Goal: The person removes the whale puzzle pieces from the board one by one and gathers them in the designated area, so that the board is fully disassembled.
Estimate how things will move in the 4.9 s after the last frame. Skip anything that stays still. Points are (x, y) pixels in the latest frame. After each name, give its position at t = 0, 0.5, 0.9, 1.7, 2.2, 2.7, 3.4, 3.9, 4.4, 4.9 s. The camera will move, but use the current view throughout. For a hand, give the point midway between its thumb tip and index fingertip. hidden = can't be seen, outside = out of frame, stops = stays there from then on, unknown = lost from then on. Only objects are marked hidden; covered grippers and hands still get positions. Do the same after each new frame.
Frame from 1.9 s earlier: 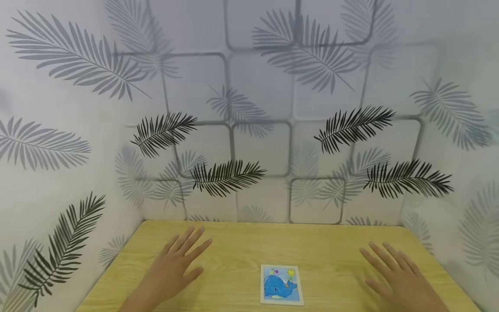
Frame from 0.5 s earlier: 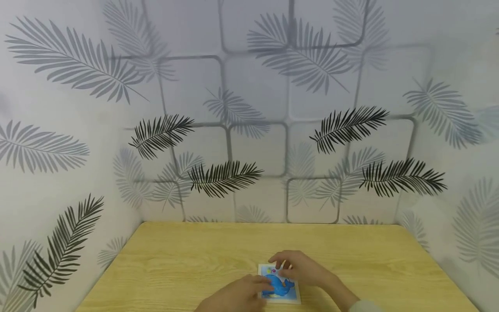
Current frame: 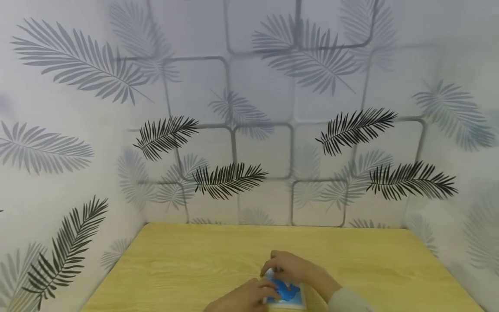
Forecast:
light blue corner puzzle piece: (271, 275) (273, 273) (275, 274) (272, 273) (274, 273) (294, 261) (334, 274) stops
right hand: (265, 267) (271, 265) (272, 268) (270, 264) (272, 264) (288, 251) (326, 261) (315, 256) (280, 265) (280, 268)

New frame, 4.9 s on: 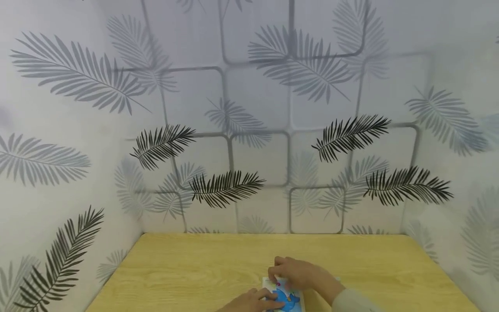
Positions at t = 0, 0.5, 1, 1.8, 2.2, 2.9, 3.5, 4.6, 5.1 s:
puzzle piece with pink spot: (281, 283) (282, 284) (281, 283) (289, 277) (324, 276) (353, 281) hidden (355, 280) (355, 280)
puzzle piece with yellow spot: (294, 286) (294, 286) (294, 286) (294, 286) (294, 286) (294, 286) (294, 286) (295, 282) (319, 279)
right hand: (279, 276) (279, 277) (278, 275) (284, 269) (319, 264) (343, 269) (296, 265) (290, 276) (312, 269)

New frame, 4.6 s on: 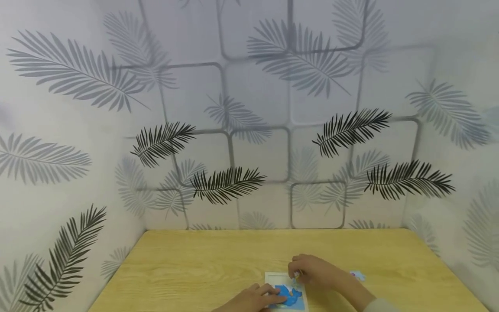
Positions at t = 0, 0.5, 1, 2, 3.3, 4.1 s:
puzzle piece with yellow spot: (296, 277) (321, 273) (356, 271) (378, 274) stops
blue whale head puzzle piece: hidden hidden (276, 290) (276, 290) (275, 286) (280, 281)
right hand: (292, 271) (314, 263) (347, 261) (298, 264) (271, 278) (274, 272)

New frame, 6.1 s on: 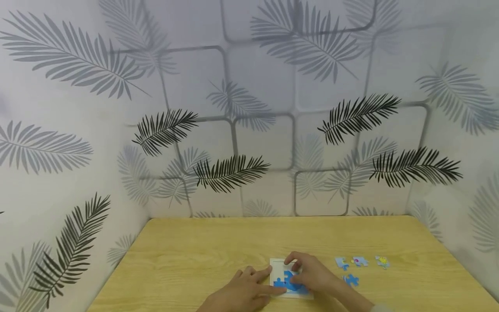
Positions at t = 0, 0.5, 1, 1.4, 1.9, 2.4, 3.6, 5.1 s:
blue whale back puzzle piece: (289, 276) (291, 273) (312, 265) (363, 270) (371, 281) stops
blue whale tail puzzle piece: (302, 278) (302, 278) (302, 278) (302, 278) (302, 278) (302, 278) (303, 274) (388, 280)
right hand: (285, 264) (284, 263) (305, 251) (352, 255) (359, 266) (328, 252) (297, 265) (375, 264)

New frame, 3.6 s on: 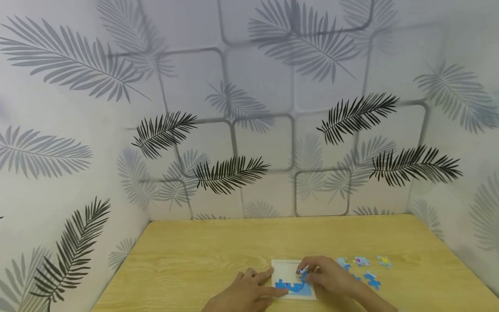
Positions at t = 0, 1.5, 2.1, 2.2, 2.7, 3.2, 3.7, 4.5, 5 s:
blue whale tail puzzle piece: (304, 275) (389, 279) stops
blue whale chin corner puzzle piece: (281, 285) (281, 285) (281, 285) (281, 285) (281, 285) (281, 286) (281, 286) (281, 283) (306, 282)
left hand: (279, 284) (281, 292) (281, 291) (282, 292) (283, 294) (279, 292) stops
right hand: (298, 265) (376, 263) (312, 260) (302, 265) (280, 277) (278, 276) (278, 276) (279, 268) (300, 266)

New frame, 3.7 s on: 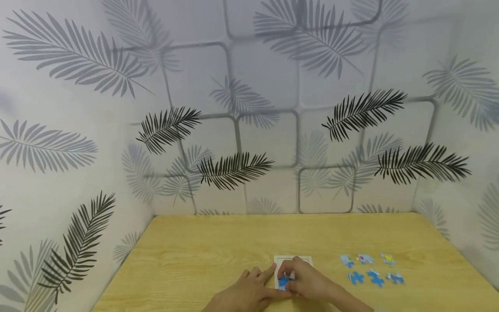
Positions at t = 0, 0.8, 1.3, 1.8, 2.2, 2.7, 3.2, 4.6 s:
blue whale chin corner puzzle piece: (284, 283) (284, 279) (310, 278) (354, 292) (365, 294) stops
blue whale belly puzzle piece: (297, 282) (297, 282) (297, 282) (297, 282) (297, 282) (297, 282) (297, 282) (311, 266)
right hand: (281, 272) (282, 264) (303, 263) (343, 275) (354, 281) (334, 268) (301, 265) (308, 258)

